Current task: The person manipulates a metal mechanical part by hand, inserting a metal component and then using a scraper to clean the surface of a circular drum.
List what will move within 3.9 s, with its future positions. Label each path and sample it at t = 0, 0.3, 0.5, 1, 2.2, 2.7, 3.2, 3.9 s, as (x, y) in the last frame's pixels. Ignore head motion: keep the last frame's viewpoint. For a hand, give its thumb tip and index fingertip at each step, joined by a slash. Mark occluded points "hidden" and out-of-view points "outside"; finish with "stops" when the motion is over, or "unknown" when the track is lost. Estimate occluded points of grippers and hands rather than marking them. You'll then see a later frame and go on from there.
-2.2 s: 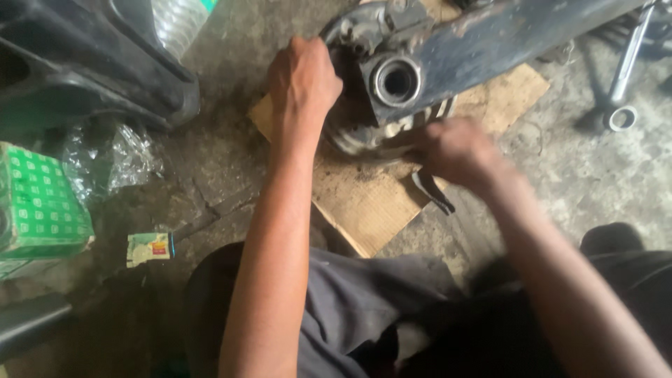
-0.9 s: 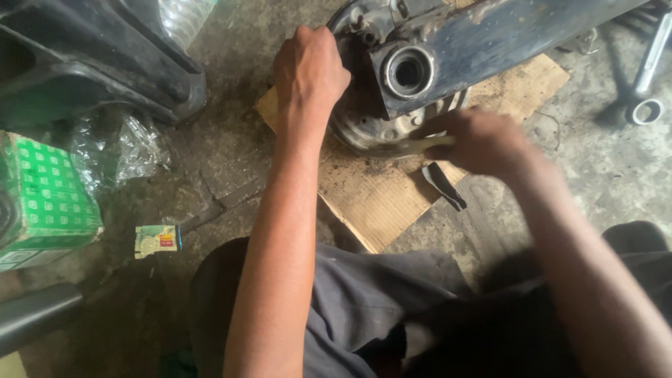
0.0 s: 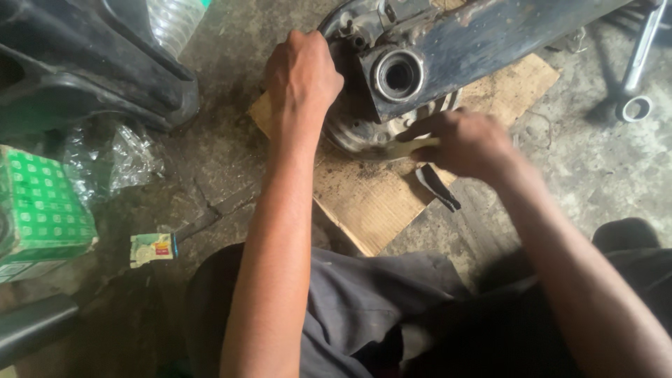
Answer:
flat metal scraper blade: (416, 146) (429, 141) (405, 149) (418, 145) (379, 147) (394, 147) (407, 147) (397, 145)
right hand: (420, 157)/(409, 143) (426, 154)/(420, 144) (400, 156)/(389, 141) (413, 155)/(405, 139) (374, 151)/(365, 137) (390, 155)/(389, 143) (399, 153)/(393, 140) (396, 144)/(385, 138)

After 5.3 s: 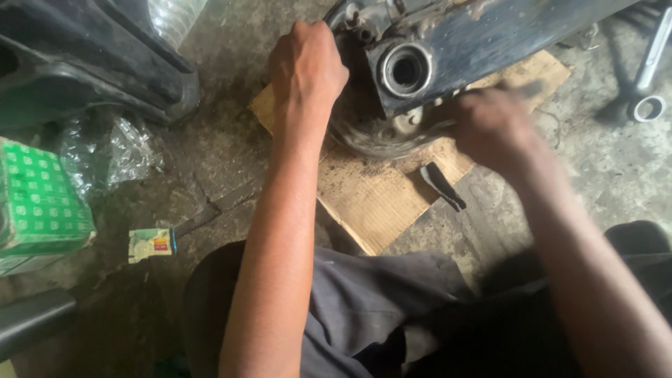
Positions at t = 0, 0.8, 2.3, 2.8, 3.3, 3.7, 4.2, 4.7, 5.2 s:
flat metal scraper blade: (441, 128) (421, 137) (428, 139) (397, 148) (427, 140) (431, 139) (426, 140) (429, 144) (409, 153)
left hand: (325, 54)/(320, 49) (326, 55)/(323, 49) (339, 49)/(335, 24) (505, 58)/outside (482, 63)/outside (480, 56)/outside (396, 75)/(323, 7) (391, 77)/(323, 27) (386, 80)/(325, 29)
right hand: (451, 120)/(430, 122) (426, 135)/(412, 130) (427, 142)/(420, 135) (401, 143)/(395, 130) (429, 146)/(419, 131) (433, 145)/(424, 129) (427, 143)/(421, 134) (428, 148)/(421, 137) (404, 163)/(414, 153)

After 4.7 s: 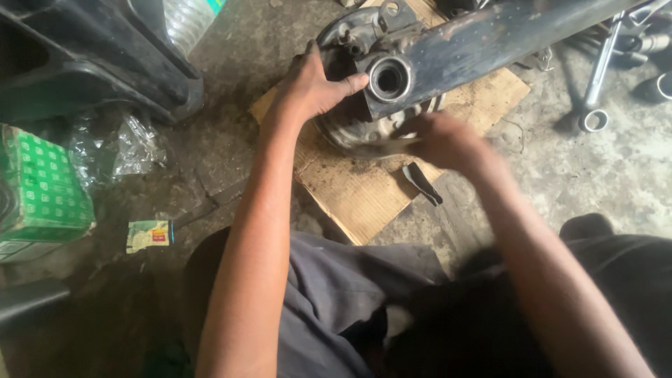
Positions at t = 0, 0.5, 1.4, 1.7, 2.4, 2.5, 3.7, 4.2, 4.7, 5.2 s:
flat metal scraper blade: (401, 144) (384, 152) (378, 154) (388, 153) (383, 149) (370, 149) (386, 157) (390, 152) (374, 153) (418, 145)
right hand: (400, 147)/(394, 138) (379, 160)/(389, 152) (370, 153)/(390, 159) (375, 155)/(401, 160) (377, 150)/(408, 163) (366, 150)/(383, 156) (383, 161)/(393, 161) (385, 158)/(385, 153) (373, 157)/(373, 147) (409, 154)/(405, 146)

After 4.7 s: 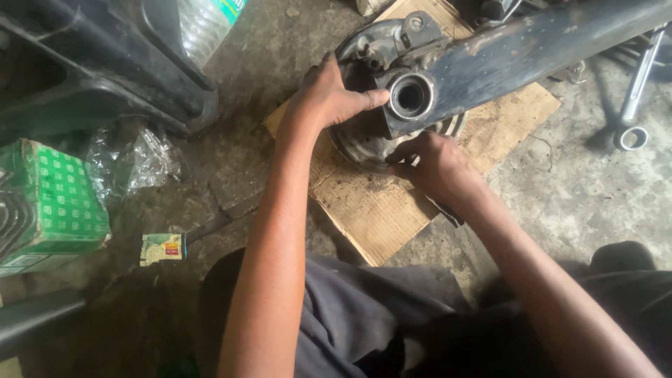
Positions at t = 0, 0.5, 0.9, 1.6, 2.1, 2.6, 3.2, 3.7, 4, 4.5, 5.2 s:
flat metal scraper blade: (395, 167) (441, 159) (450, 152) (434, 156) (474, 132) (434, 152) (461, 144) (435, 150) (458, 140) (427, 153) (443, 149)
left hand: (385, 101)/(336, 49) (377, 98)/(331, 60) (374, 95)/(330, 69) (378, 95)/(333, 61) (380, 98)/(339, 58) (379, 98)/(339, 58) (381, 95)/(335, 53) stops
right hand: (394, 171)/(394, 160) (432, 168)/(427, 159) (446, 159)/(441, 151) (434, 165)/(430, 154) (470, 129)/(469, 126) (428, 143)/(430, 139) (458, 148)/(457, 143) (450, 142)/(460, 142) (457, 133)/(466, 137) (432, 140)/(433, 140) (437, 144)/(441, 144)

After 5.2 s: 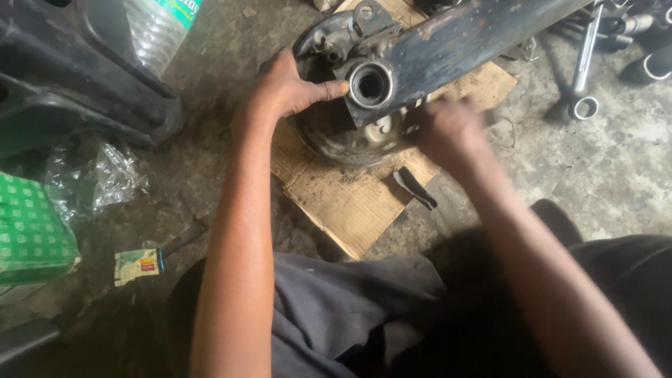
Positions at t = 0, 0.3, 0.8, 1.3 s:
flat metal scraper blade: (415, 136) (424, 126) (401, 147) (370, 162)
right hand: (409, 132)/(412, 132) (421, 120)/(429, 122) (398, 135)/(403, 130) (364, 155)/(375, 154)

